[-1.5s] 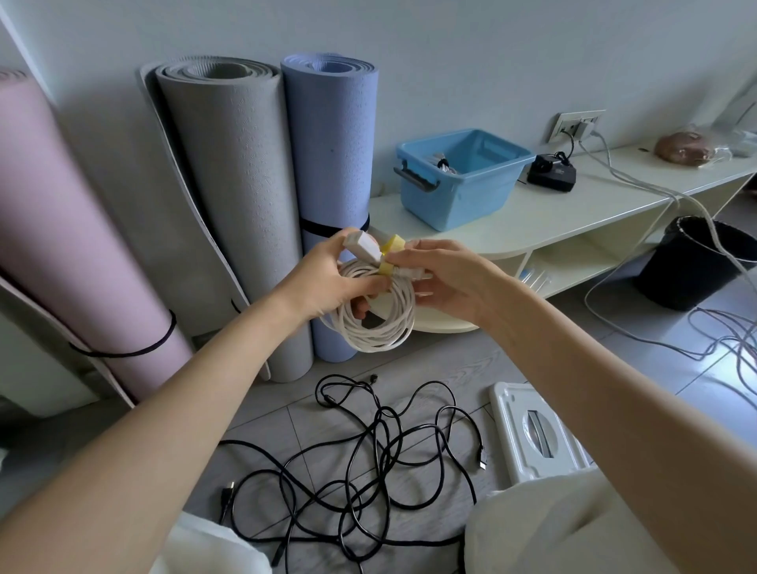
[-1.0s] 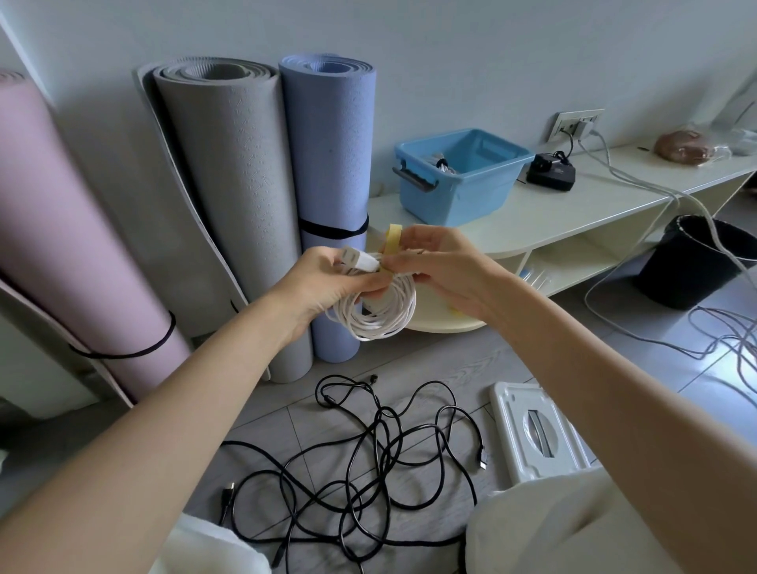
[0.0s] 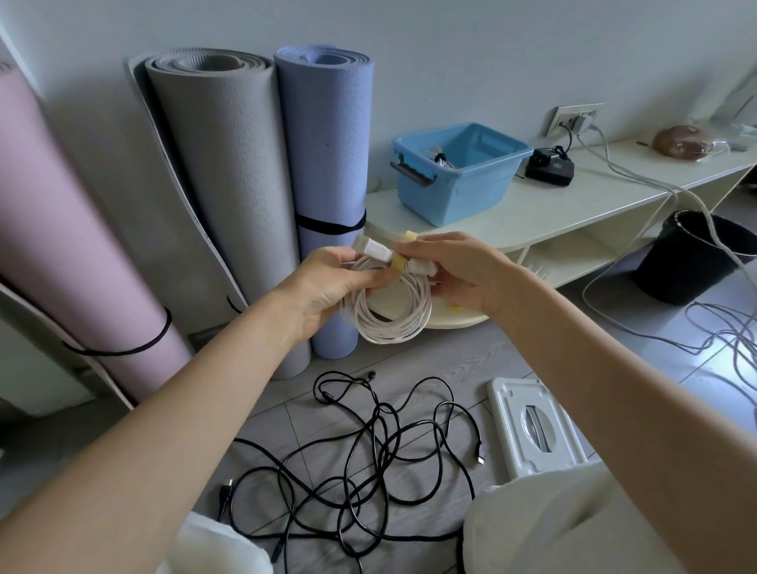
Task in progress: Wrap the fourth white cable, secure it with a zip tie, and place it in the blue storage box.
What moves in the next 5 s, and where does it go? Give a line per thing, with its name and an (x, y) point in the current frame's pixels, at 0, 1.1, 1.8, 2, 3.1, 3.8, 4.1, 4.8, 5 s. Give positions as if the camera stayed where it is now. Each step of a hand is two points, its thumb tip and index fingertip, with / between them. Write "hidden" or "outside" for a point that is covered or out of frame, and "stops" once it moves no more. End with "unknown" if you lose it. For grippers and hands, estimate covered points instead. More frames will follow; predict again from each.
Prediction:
coiled white cable: (389, 298) (392, 306) (378, 308) (375, 308) (384, 292) (380, 309) (361, 296) (367, 308) (368, 270)
yellow cable tie: (400, 256) (399, 266) (379, 274) (377, 278) (378, 245) (381, 261) (365, 263) (358, 240) (356, 234)
left hand: (397, 277)/(397, 263) (396, 285)/(404, 263) (388, 277)/(393, 261) (384, 277)/(390, 262) (374, 253)/(382, 254) (389, 270)/(387, 264) (365, 259)/(367, 252) (370, 268)/(366, 267) (360, 234)/(359, 234)
right hand: (392, 250)/(392, 253) (407, 264)/(397, 259) (386, 300)/(374, 261) (385, 303)/(371, 258) (382, 239)/(394, 238) (378, 263)/(385, 249) (365, 271)/(344, 244) (357, 282)/(360, 255) (373, 270)/(383, 219)

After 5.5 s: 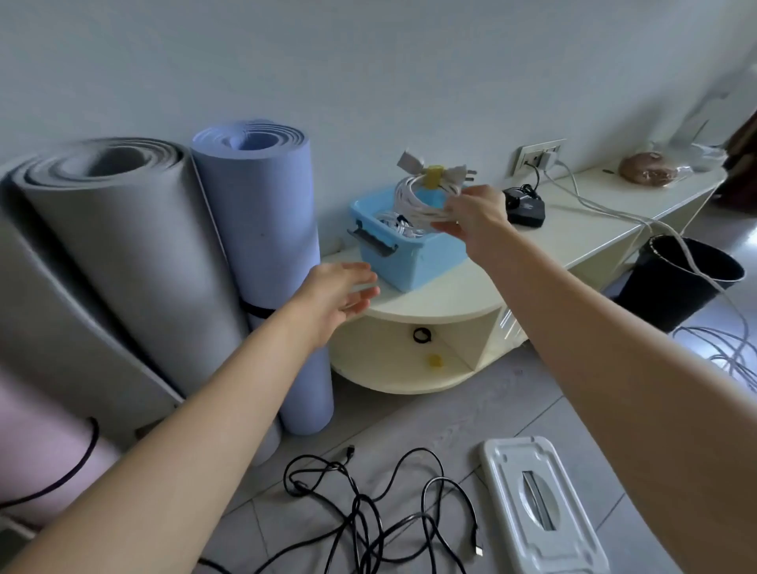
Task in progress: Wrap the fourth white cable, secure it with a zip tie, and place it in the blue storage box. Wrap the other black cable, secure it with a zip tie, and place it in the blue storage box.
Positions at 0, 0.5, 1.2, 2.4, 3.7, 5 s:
coiled white cable: (428, 196) (421, 218) hidden hidden hidden hidden
thick black cable: (373, 533) (373, 533) outside (299, 478) (309, 425) (312, 408)
left hand: (371, 272)/(371, 268) (388, 264)/(400, 256) (299, 485)/(313, 485) (224, 409)/(242, 432) (292, 411)/(288, 423) (233, 420)/(218, 440)
right hand: (445, 212)/(446, 198) (462, 204)/(453, 200) (374, 553)/(375, 546) (377, 410)/(367, 398) (320, 346)/(320, 345) (396, 344)/(404, 350)

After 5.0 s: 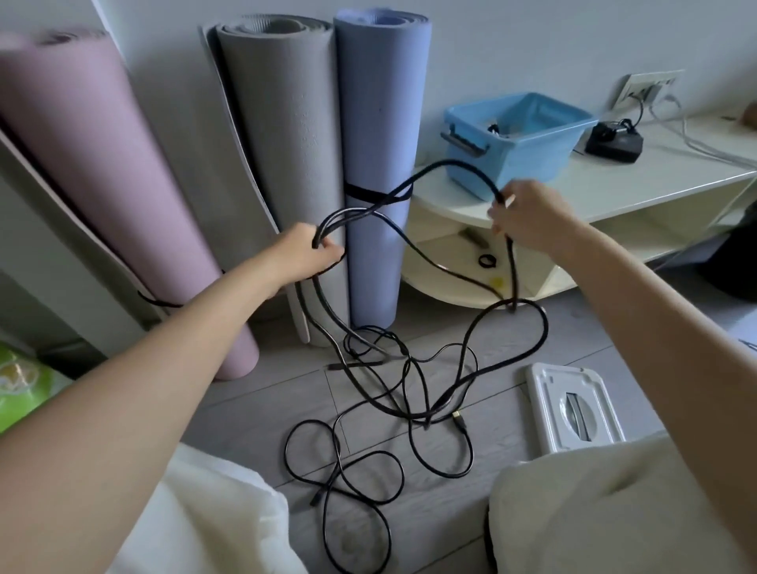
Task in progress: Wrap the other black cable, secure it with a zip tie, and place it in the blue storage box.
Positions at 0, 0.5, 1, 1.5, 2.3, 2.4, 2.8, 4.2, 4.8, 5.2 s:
thick black cable: (408, 254) (401, 286) (400, 258) (419, 168) (452, 211) (479, 303) (403, 252) (411, 213) (449, 258) (359, 208)
left hand: (347, 252)/(338, 260) (421, 261)/(385, 258) (290, 256)/(291, 262) (400, 225)/(383, 259) (396, 146)/(412, 175) (414, 161)/(451, 179) (378, 166)/(389, 171) (439, 85)/(473, 124) (484, 151)/(497, 176) (316, 132)/(350, 131)
right hand: (487, 210)/(493, 217) (424, 234)/(429, 244) (461, 221)/(473, 237) (549, 122)/(550, 139) (453, 228)/(455, 248) (425, 254)/(431, 274) (411, 282)/(402, 278) (430, 198)/(427, 241) (455, 215)/(461, 247) (426, 282)/(423, 288)

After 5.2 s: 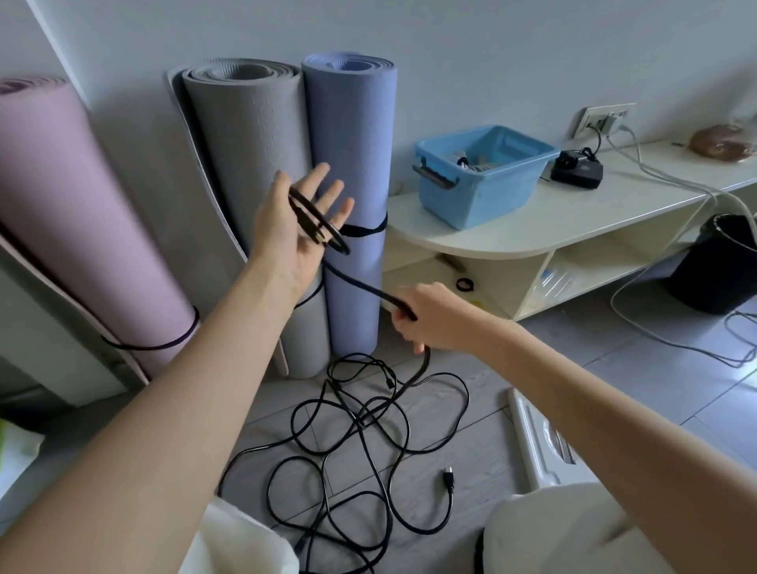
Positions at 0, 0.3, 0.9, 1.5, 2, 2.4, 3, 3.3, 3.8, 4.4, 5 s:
thick black cable: (331, 249) (324, 251) (356, 304) (361, 251) (307, 257) (358, 297) (408, 295) (418, 270) (303, 251) (371, 303) (378, 252)
left hand: (285, 176)/(319, 173) (298, 183)/(319, 182) (401, 280)/(406, 331) (341, 191)/(379, 193) (285, 200)/(315, 214) (380, 254)/(389, 284) (456, 279)/(447, 324) (438, 191)/(455, 235) (301, 196)/(314, 190) (405, 259)/(418, 317) (406, 226)/(433, 233)
right hand: (402, 319)/(399, 325) (397, 291)/(413, 309) (434, 254)/(490, 256) (376, 327)/(390, 326) (383, 328)/(409, 334) (393, 317)/(406, 323) (453, 181)/(478, 217) (456, 201)/(465, 233) (368, 324)/(377, 331) (392, 287)/(442, 277) (419, 282)/(425, 302)

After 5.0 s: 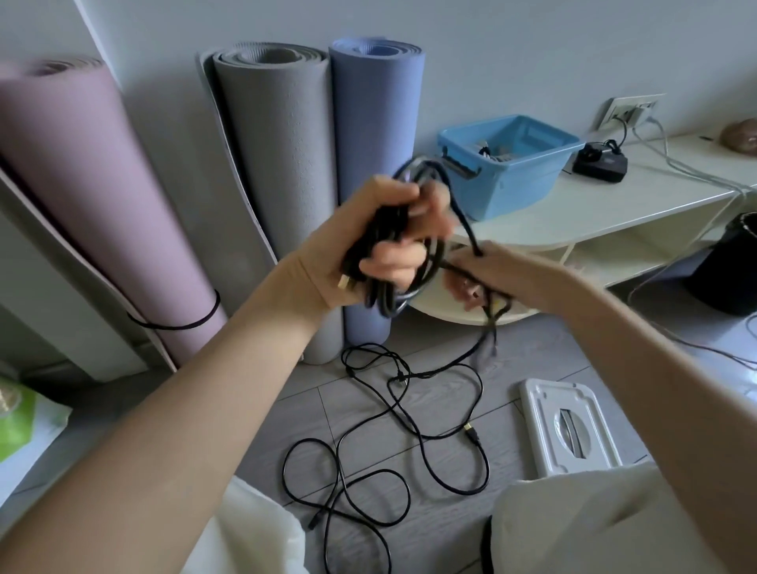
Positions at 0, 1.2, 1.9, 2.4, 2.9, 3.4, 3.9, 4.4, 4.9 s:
thick black cable: (405, 237) (362, 263) (413, 309) (347, 254) (318, 257) (375, 281) (368, 275) (373, 336) (390, 381)
left hand: (441, 209)/(468, 216) (397, 227)/(403, 241) (455, 311)/(441, 336) (381, 252)/(369, 259) (372, 253)/(359, 257) (423, 262)/(420, 266) (411, 260)/(403, 265) (416, 337)/(409, 338) (431, 379)/(428, 383)
right hand: (440, 269)/(446, 289) (413, 283)/(430, 288) (437, 275)/(450, 261) (464, 257)/(460, 269) (490, 219)/(487, 229) (468, 286)/(448, 274) (495, 331)/(482, 331) (421, 440)/(443, 418) (463, 465)/(456, 462)

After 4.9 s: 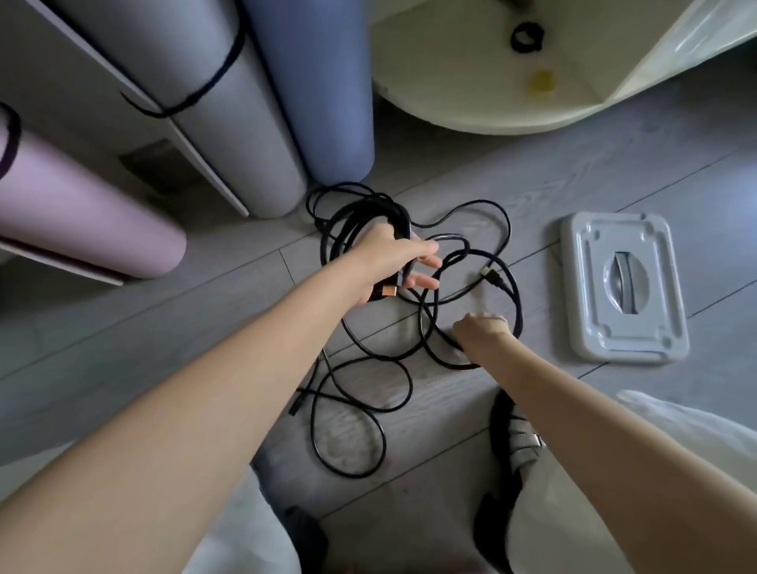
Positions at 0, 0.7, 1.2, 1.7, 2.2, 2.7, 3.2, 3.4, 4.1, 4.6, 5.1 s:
thick black cable: (373, 243) (308, 174) (105, 192) outside outside outside outside outside hidden hidden outside
thin black cable: (352, 379) (352, 379) (352, 379) (352, 379) (352, 379) (352, 379) (352, 379) (352, 379) (352, 379) (352, 379) (307, 372)
left hand: (434, 244)/(428, 251) (369, 165)/(346, 187) (200, 197)/(210, 216) unknown
right hand: (475, 339)/(466, 331) (430, 139)/(454, 182) unknown

